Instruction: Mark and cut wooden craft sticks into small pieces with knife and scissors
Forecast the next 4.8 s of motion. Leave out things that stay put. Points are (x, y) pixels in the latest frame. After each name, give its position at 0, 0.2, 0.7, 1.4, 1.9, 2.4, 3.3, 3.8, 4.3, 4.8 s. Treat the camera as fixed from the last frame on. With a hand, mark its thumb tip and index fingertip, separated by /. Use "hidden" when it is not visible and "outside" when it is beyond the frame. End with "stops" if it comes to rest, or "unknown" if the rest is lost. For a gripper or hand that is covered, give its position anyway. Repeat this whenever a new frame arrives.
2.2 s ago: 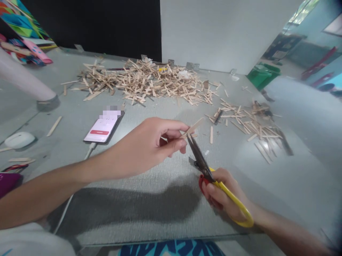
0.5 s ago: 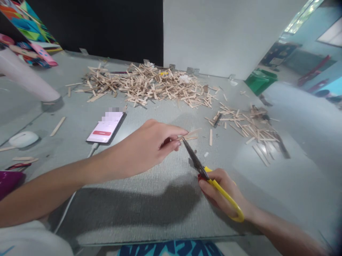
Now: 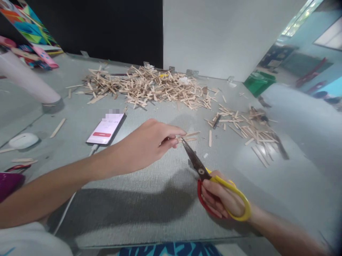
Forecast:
scissors with red and yellow handles: (205, 176) (204, 175) (210, 172) (205, 178) (204, 178) (204, 178) (220, 164) (206, 177) (205, 176) (205, 172)
left hand: (177, 140)/(181, 145) (176, 138)/(178, 147) (178, 142)/(181, 142) (180, 147)/(182, 148) (177, 143)/(178, 148) (177, 144)/(177, 150) (177, 144)/(176, 147) (182, 145)/(181, 144) (182, 147)/(182, 146) (181, 142)/(180, 143)
right hand: (200, 179)/(216, 209) (201, 176)/(214, 204) (209, 177)/(207, 197) (197, 183)/(211, 204) (196, 184)/(208, 201) (194, 183)/(209, 200) (215, 165)/(224, 190) (203, 184)/(213, 207) (198, 180)/(219, 206) (199, 175)/(214, 203)

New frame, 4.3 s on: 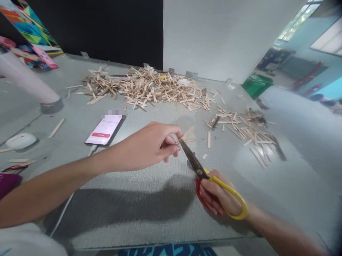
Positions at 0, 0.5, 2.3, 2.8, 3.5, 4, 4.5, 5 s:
left hand: (181, 148)/(181, 147) (180, 143)/(179, 144) (186, 141)/(180, 140) (188, 144)/(180, 142) (185, 145)/(183, 149) (181, 143)/(179, 149) (184, 142)/(180, 146) (178, 142)/(177, 147)
right hand: (197, 181)/(217, 208) (197, 176)/(213, 204) (206, 182)/(209, 203) (198, 183)/(209, 203) (198, 180)/(219, 212) (203, 178)/(215, 206) (201, 179)/(212, 208) (202, 174)/(214, 204)

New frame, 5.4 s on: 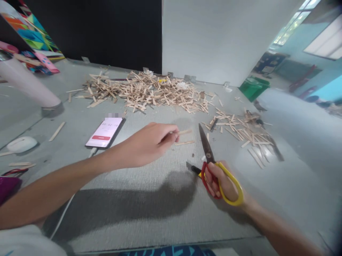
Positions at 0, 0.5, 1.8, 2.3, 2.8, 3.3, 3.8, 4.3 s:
scissors with red and yellow handles: (211, 161) (222, 145) (218, 144) stops
yellow utility knife: (203, 176) (203, 176) (211, 168) (210, 164) (231, 180) (231, 179) (229, 185) (227, 184)
wooden craft stick: (180, 133) (176, 141) (179, 135) (183, 132) (181, 147) (190, 151) (195, 166) (199, 163)
left hand: (178, 135)/(173, 146) (180, 143)/(172, 147) (183, 144)/(188, 133) (188, 150)/(193, 119) (186, 150)/(199, 132) (197, 151)/(194, 151) (193, 165)/(206, 161) (192, 163)/(197, 165)
right hand: (206, 160)/(211, 183) (216, 149)/(224, 153) (206, 158)/(198, 158) (211, 159)/(198, 153) (212, 158)/(213, 162) (213, 161)/(211, 152) (213, 171)/(204, 162) (215, 167)/(209, 164)

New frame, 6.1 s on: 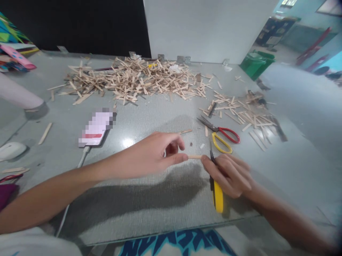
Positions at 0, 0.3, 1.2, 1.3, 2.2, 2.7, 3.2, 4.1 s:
scissors with red and yellow handles: (216, 130) (216, 130) (218, 123) (217, 123) (208, 170) (207, 168) (205, 167) (203, 164)
yellow utility knife: (216, 185) (204, 170) (196, 157) stops
wooden craft stick: (191, 157) (177, 132) (165, 123) (165, 123) (183, 123) (180, 122) (179, 125) (177, 124)
left hand: (188, 153)/(181, 157) (176, 136)/(167, 140) (173, 128)/(179, 101) (173, 129)/(180, 98) (184, 136)/(201, 104) (182, 134)/(198, 101) (181, 135)/(199, 107) (180, 133)/(197, 111)
right hand: (208, 163)/(200, 162) (204, 152)/(192, 145) (219, 134)/(224, 132) (209, 134)/(215, 134) (214, 182)/(210, 190) (213, 177)/(213, 193) (209, 174)/(212, 195) (203, 170)/(216, 195)

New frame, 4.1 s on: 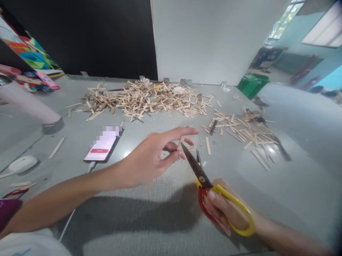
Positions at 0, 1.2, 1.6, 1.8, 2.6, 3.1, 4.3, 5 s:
scissors with red and yellow handles: (206, 185) (206, 183) (204, 183) (205, 183) (203, 183) (200, 185) (209, 174) (207, 179)
wooden craft stick: (181, 144) (181, 144) (182, 144) (182, 144) (177, 147) hidden (170, 137) (177, 130)
left hand: (183, 153)/(199, 133) (186, 151)/(197, 132) (184, 153)/(198, 132) (184, 153)/(197, 132) (175, 154)/(196, 140) (163, 154)/(191, 150) (174, 142)/(189, 120) (182, 145)/(191, 123)
right hand: (206, 191)/(221, 221) (202, 188)/(217, 217) (199, 189)/(213, 213) (198, 188)/(211, 212) (197, 191)/(212, 212) (192, 194)/(213, 211) (201, 180)/(217, 205) (197, 186)/(216, 214)

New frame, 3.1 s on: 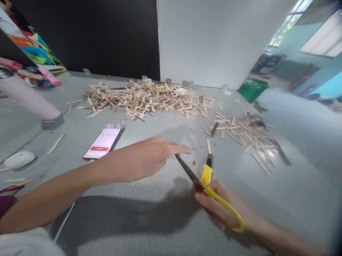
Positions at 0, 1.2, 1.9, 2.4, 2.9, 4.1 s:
scissors with red and yellow handles: (202, 187) (211, 176) (209, 180) (209, 180) (209, 181) (214, 190)
wooden craft stick: hidden (173, 136) (182, 130) (175, 130) (177, 123) (191, 141)
left hand: (165, 154)/(194, 151) (178, 142)/(193, 121) (187, 145)/(196, 123) (179, 140)/(184, 131) (179, 130)/(179, 130) (193, 153)/(196, 145)
right hand: (194, 196)/(214, 214) (203, 182)/(218, 207) (199, 187)/(218, 216) (199, 189)/(219, 216) (204, 192)/(215, 214) (215, 204)/(220, 223)

